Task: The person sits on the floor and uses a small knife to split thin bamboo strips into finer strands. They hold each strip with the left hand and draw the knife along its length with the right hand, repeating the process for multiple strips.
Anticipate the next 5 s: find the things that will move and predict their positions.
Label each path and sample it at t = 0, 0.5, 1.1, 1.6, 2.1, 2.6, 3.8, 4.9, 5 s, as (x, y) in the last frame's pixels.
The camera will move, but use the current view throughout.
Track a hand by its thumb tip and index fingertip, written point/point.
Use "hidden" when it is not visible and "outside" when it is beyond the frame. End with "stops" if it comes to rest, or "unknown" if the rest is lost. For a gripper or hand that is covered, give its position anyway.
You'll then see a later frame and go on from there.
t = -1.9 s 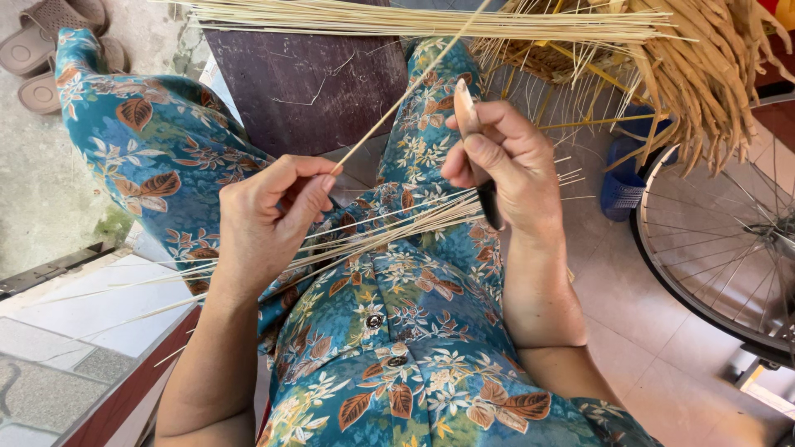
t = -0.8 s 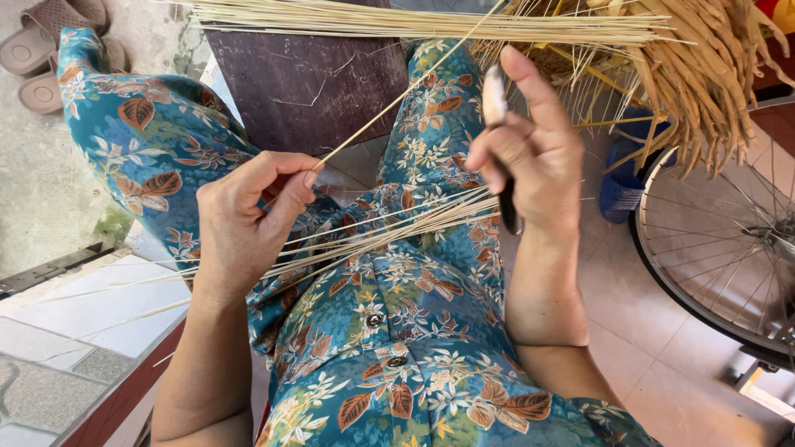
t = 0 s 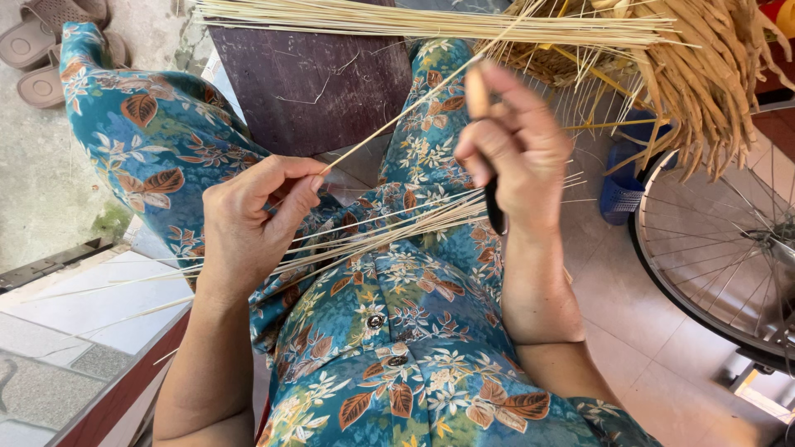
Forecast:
small black-handled knife: (486, 151) (447, 176) (446, 170) (453, 164) (453, 160) (455, 174) (440, 173) (419, 183) (422, 181)
thin bamboo strip: (432, 92) (427, 88) (430, 87) (430, 89) (426, 90) (429, 86) (427, 83) (413, 80) (412, 83)
left hand: (317, 177)/(319, 169) (325, 172)/(324, 165) (327, 173)/(326, 164) (329, 175)/(328, 166) (328, 178)/(330, 171) (328, 174)/(327, 165) (339, 183)/(338, 171) (369, 167)/(367, 160) (367, 166)/(369, 163)
right hand: (478, 122)/(494, 76) (441, 157)/(448, 78) (436, 141)/(436, 97) (435, 137)/(441, 99) (435, 142)/(439, 97) (449, 151)/(464, 76) (434, 146)/(432, 88) (406, 155)/(408, 102) (412, 153)/(411, 105)

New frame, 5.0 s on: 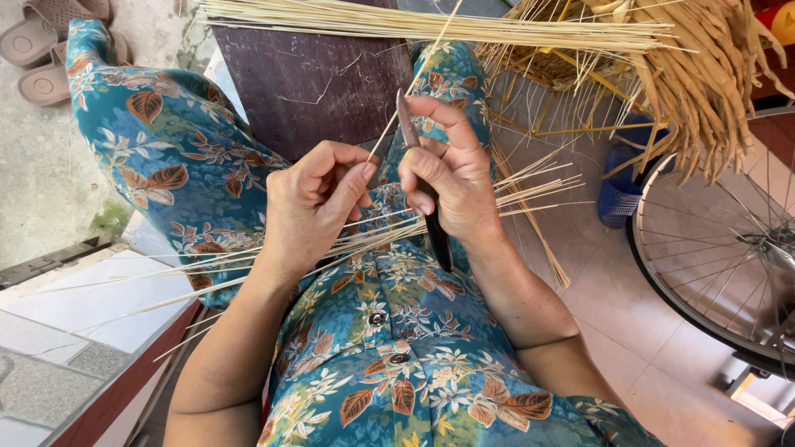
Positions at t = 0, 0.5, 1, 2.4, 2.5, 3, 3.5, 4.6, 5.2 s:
small black-handled knife: (422, 180) (474, 160) (450, 164) (542, 127) (565, 128) (645, 143) (670, 147) (433, 172) (435, 168)
thin bamboo strip: (414, 82) (417, 87) (444, 92) (421, 127) (416, 126) (305, 122) (402, 166) hidden hidden
left hand: (369, 164)/(370, 162) (359, 179)/(369, 180) (368, 196)/(380, 199) (219, 218)/(226, 207) (188, 218)/(192, 206) (129, 222)/(136, 216) (180, 236)/(186, 221) (379, 33)/(375, 24) (379, 27)/(372, 27)
right hand: (413, 152)/(412, 104) (488, 133)/(487, 61) (453, 143)/(451, 63) (555, 83)/(553, 66) (589, 82)/(586, 65) (703, 99)/(698, 87) (720, 116)/(717, 100) (420, 141)/(402, 130) (418, 133)/(399, 121)

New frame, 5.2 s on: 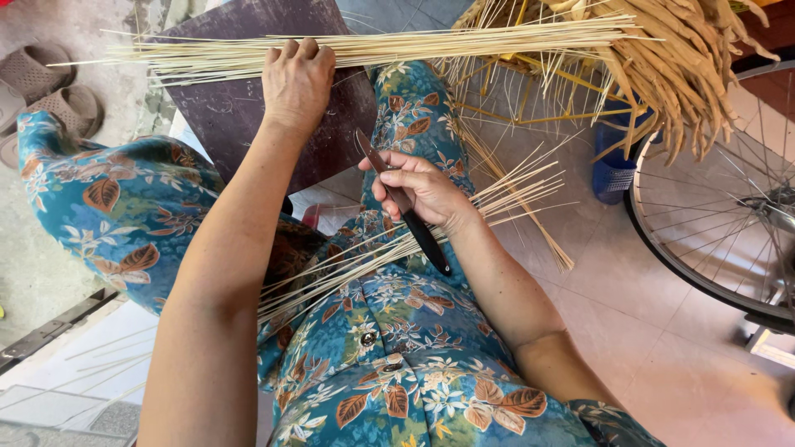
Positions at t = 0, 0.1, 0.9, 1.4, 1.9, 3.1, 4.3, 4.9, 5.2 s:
small black-handled knife: (401, 202) (402, 201) (399, 204) (404, 206) (378, 208) (457, 189) (569, 136) (395, 204) (464, 166)
thin bamboo strip: hidden hidden hidden hidden (383, 139) (361, 120) (287, 156) (410, 132) (410, 140)
left hand: (329, 63)/(322, 64) (331, 68)/(326, 63) (318, 76)/(321, 60) (288, 81)/(282, 82) (291, 219)/(292, 213) (229, 249)/(241, 242) (187, 259)/(195, 256) (291, 227)/(294, 220) (257, 235)/(258, 231)
right hand: (378, 171)/(358, 161) (380, 171)/(359, 161) (376, 173)/(355, 161) (382, 169)/(364, 160) (361, 195)/(345, 148) (448, 173)/(435, 117) (585, 94)/(590, 62) (379, 186)/(366, 151) (456, 137)/(448, 107)

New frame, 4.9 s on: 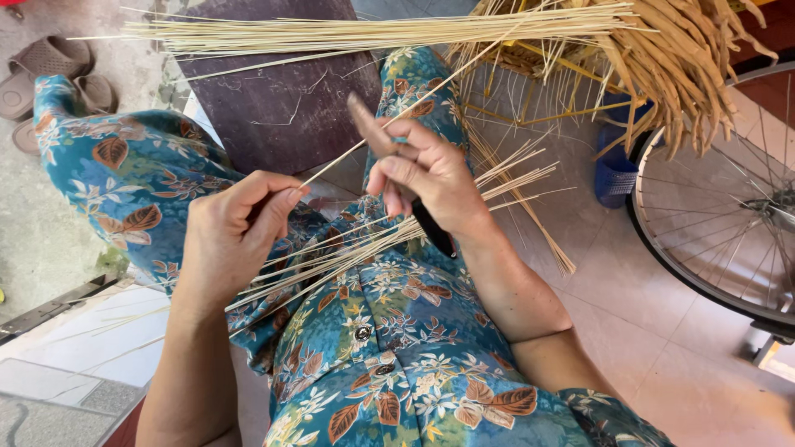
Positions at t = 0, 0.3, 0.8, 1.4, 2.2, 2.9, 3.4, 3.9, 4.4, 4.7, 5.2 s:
small black-handled knife: (400, 176) (469, 142) (581, 126) (394, 185) (520, 128) (361, 188) (498, 149) (468, 175) (387, 186) (406, 164) (415, 179)
thin bamboo strip: (416, 103) (416, 112) (307, 123) (378, 122) (409, 135) (410, 93) (421, 135) (393, 124) (416, 95) (415, 96) (355, 103)
left hand: (297, 191)/(300, 185) (265, 198)/(266, 196) (210, 200)/(216, 199) (285, 198)/(298, 203) (217, 236)/(232, 238) (318, 184)/(323, 175) (298, 205)/(304, 197) (319, 189)/(325, 183) (312, 194)/(317, 190) (299, 202)/(305, 194) (299, 190)/(304, 186)
right hand: (384, 157)/(373, 123) (461, 111)/(454, 83) (606, 80)/(616, 50) (371, 170)/(354, 137) (522, 94)/(519, 75) (347, 187)/(328, 152) (502, 117)/(498, 92) (462, 154)/(450, 108) (372, 174)/(360, 143) (391, 146)/(378, 128) (396, 163)/(381, 115)

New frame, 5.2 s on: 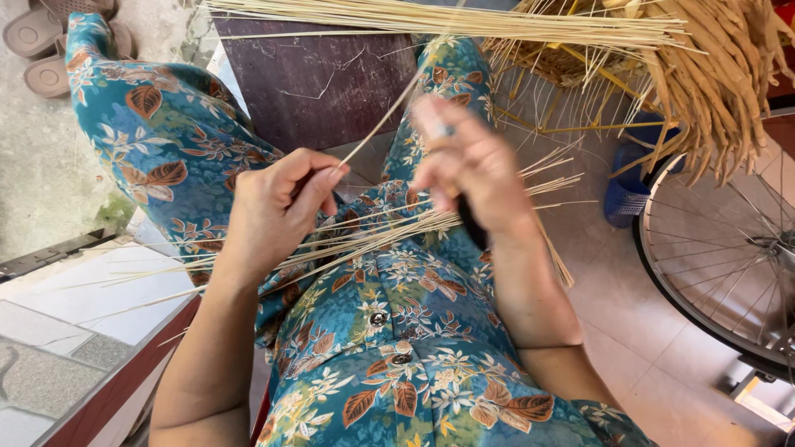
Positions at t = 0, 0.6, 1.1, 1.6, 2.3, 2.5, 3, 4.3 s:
small black-handled knife: (453, 176) (419, 177) (530, 127) (480, 145) (447, 158) (491, 142) (478, 176) (640, 141)
thin bamboo strip: (407, 89) (455, 92) (452, 111) (445, 104) (479, 82) (483, 90) (455, 84) (445, 107)
left hand: (336, 171)/(341, 168) (348, 169)/(346, 167) (322, 178)/(321, 178) (322, 179)/(321, 179) (373, 167)/(376, 148) (364, 153)/(372, 141) (341, 148)/(347, 135) (326, 170)/(332, 159)
right hand: (437, 158)/(428, 106) (404, 162)/(395, 128) (534, 95)/(537, 56) (471, 115)/(472, 75) (442, 144)/(437, 104) (490, 116)/(490, 76) (471, 153)/(511, 71) (684, 101)/(736, 81)

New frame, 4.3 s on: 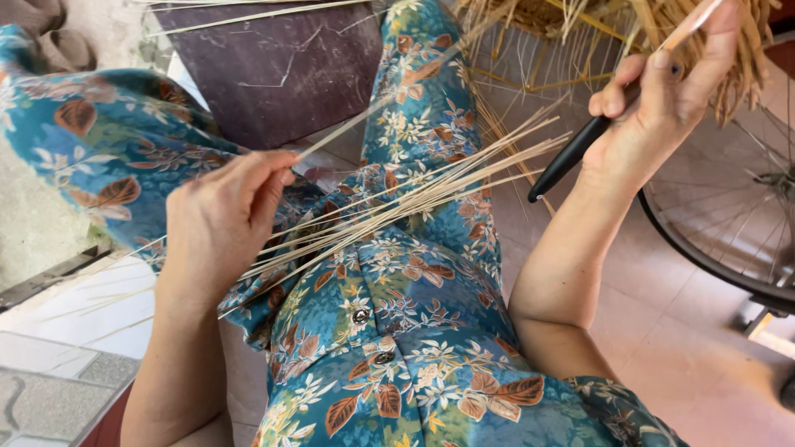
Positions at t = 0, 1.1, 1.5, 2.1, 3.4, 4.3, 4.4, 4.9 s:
small black-handled knife: (625, 99) (440, 132) (437, 133) (434, 130) (422, 149) (558, 112) (585, 116) (385, 173)
thin bamboo strip: hidden hidden (338, 12) (362, 9) (412, 73) (438, 106) (418, 113) (480, 42)
left hand: (284, 171)/(288, 158) (310, 24)/(313, 12) (317, 9)/(310, 6) (321, 23)/(317, 17) (258, 202)/(254, 192) (230, 215)/(239, 202) (212, 210)/(223, 197) (270, 188)/(277, 178)
right hand: (669, 49)/(726, 19) (425, 88)/(408, 65) (425, 90)/(406, 69) (423, 88)/(402, 67) (398, 112)/(391, 66) (573, 58)/(577, 27) (609, 58)/(621, 25) (354, 155)/(335, 100)

